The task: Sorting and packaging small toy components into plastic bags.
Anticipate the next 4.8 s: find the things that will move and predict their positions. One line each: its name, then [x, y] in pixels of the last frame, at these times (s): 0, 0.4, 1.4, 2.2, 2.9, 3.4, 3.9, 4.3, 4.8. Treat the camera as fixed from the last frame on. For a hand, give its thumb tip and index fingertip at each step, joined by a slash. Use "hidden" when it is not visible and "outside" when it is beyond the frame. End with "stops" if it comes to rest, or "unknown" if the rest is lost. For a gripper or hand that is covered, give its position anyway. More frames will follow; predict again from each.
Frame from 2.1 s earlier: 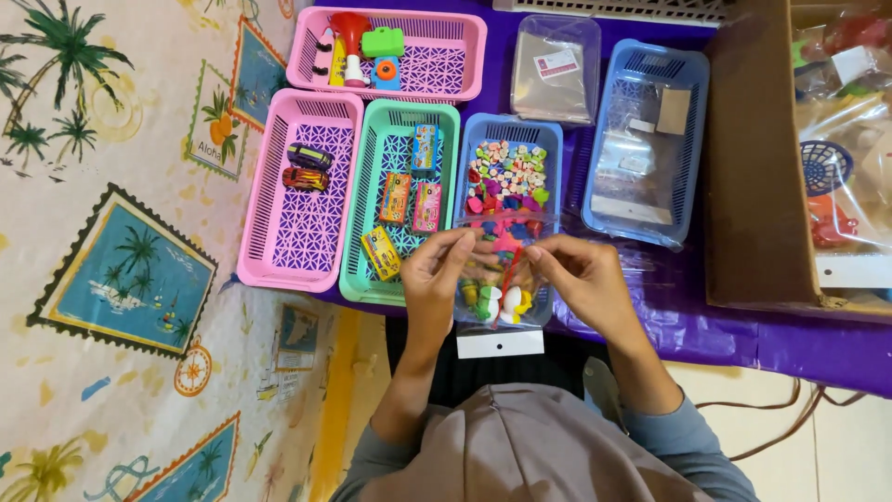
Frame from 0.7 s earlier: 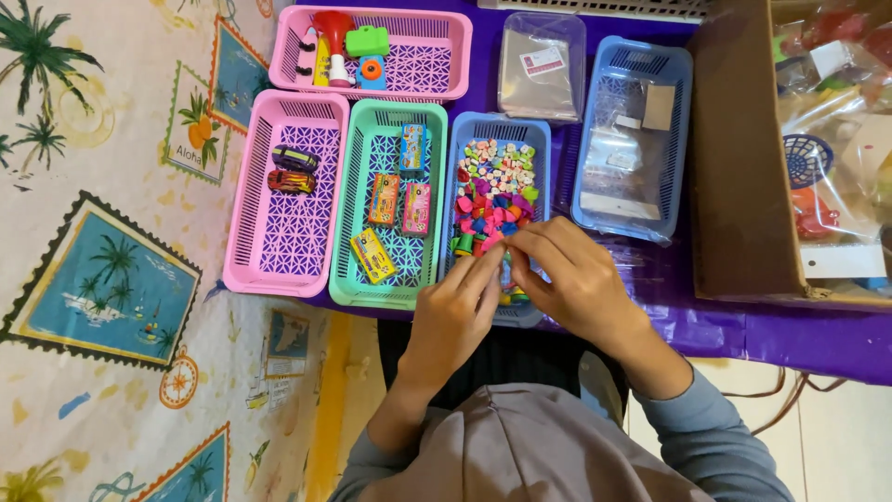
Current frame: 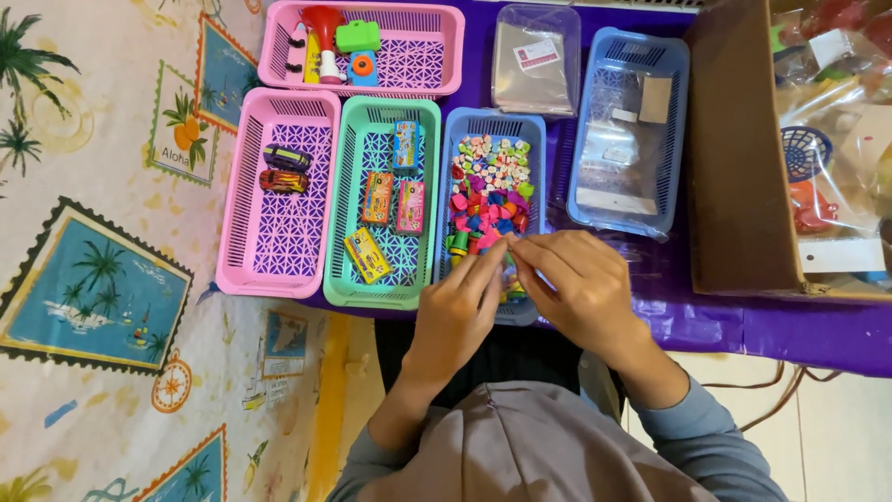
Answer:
clear plastic bag of small toys with white header: [507, 272] [512, 269] [483, 270] [503, 269] [542, 291] [537, 312] [534, 310] [526, 298] [537, 288]
left hand: [494, 268]/[512, 242] [492, 267]/[516, 244] [463, 250]/[469, 235] [477, 255]/[483, 238] [514, 262]/[518, 250] [523, 263]/[528, 253] [519, 256]/[519, 247] [515, 250]/[519, 240] [525, 254]/[525, 245]
right hand: [518, 248]/[513, 251] [526, 235]/[522, 240] [636, 250]/[637, 250] [637, 259]/[636, 249] [600, 304]/[604, 253] [568, 280]/[563, 268] [566, 268]/[561, 250] [558, 259]/[555, 245] [579, 245]/[578, 230]

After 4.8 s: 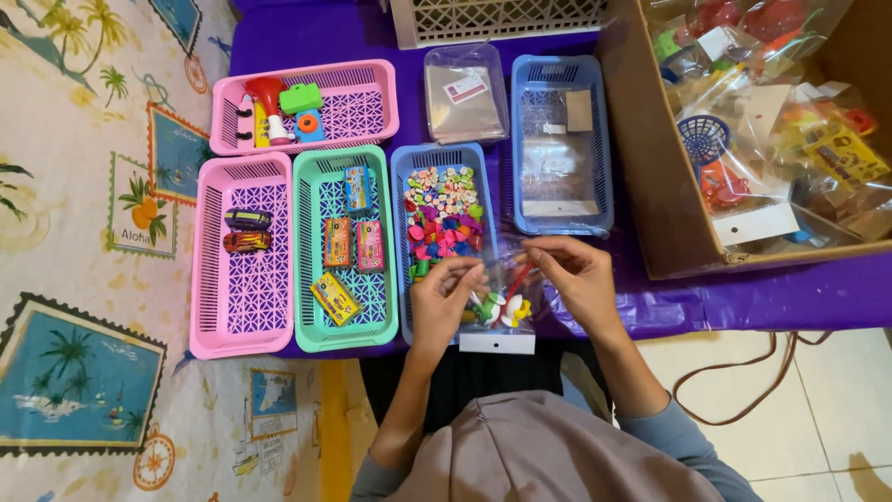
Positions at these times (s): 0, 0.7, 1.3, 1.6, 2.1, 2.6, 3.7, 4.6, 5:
clear plastic bag of small toys with white header: [499, 300] [509, 321] [498, 366] [501, 378] [496, 376] [491, 373] [503, 331] stops
left hand: [482, 270]/[481, 262] [477, 282]/[479, 266] [461, 329]/[467, 328] [468, 340]/[472, 342] [465, 343]/[467, 349] [461, 344]/[463, 353] [468, 301]/[464, 290] [500, 291]/[501, 296] [502, 295]/[502, 298]
right hand: [529, 253]/[526, 239] [536, 268]/[526, 253] [539, 302]/[530, 294] [543, 320]/[535, 322] [545, 321]/[538, 334] [540, 323]/[533, 334] [527, 299]/[518, 286] [506, 303]/[503, 307] [513, 306]/[512, 308]

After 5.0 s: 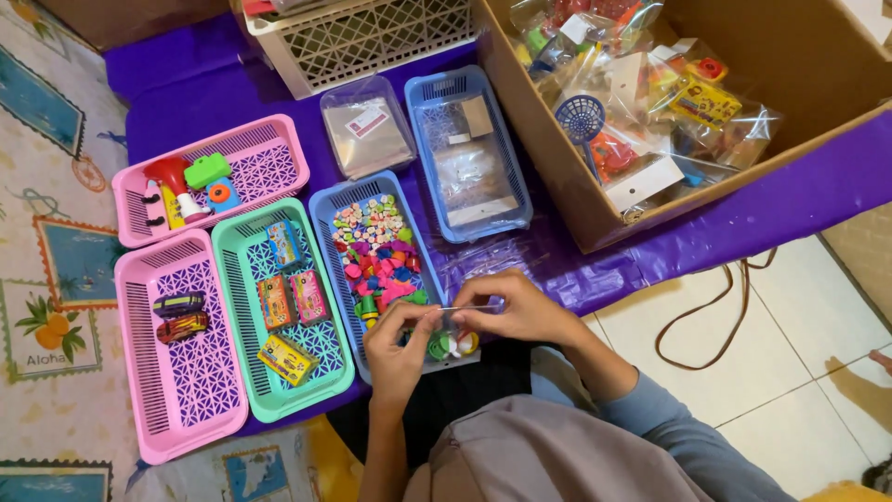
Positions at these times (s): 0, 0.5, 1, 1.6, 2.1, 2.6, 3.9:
clear plastic bag of small toys with white header: [452, 339] [434, 357] [445, 362] [450, 369] [465, 316] [474, 322] [647, 79]
left hand: [438, 309]/[440, 312] [411, 316]/[415, 313] [417, 321]/[418, 318] [425, 322]/[435, 315] [460, 337]/[449, 304] [460, 335]/[448, 290] [471, 213]/[484, 215]
right hand: [450, 317]/[449, 319] [444, 316]/[431, 320] [456, 310]/[440, 317] [471, 325]/[458, 332] [492, 291]/[475, 256] [507, 301]/[490, 293] [700, 127]/[698, 90]

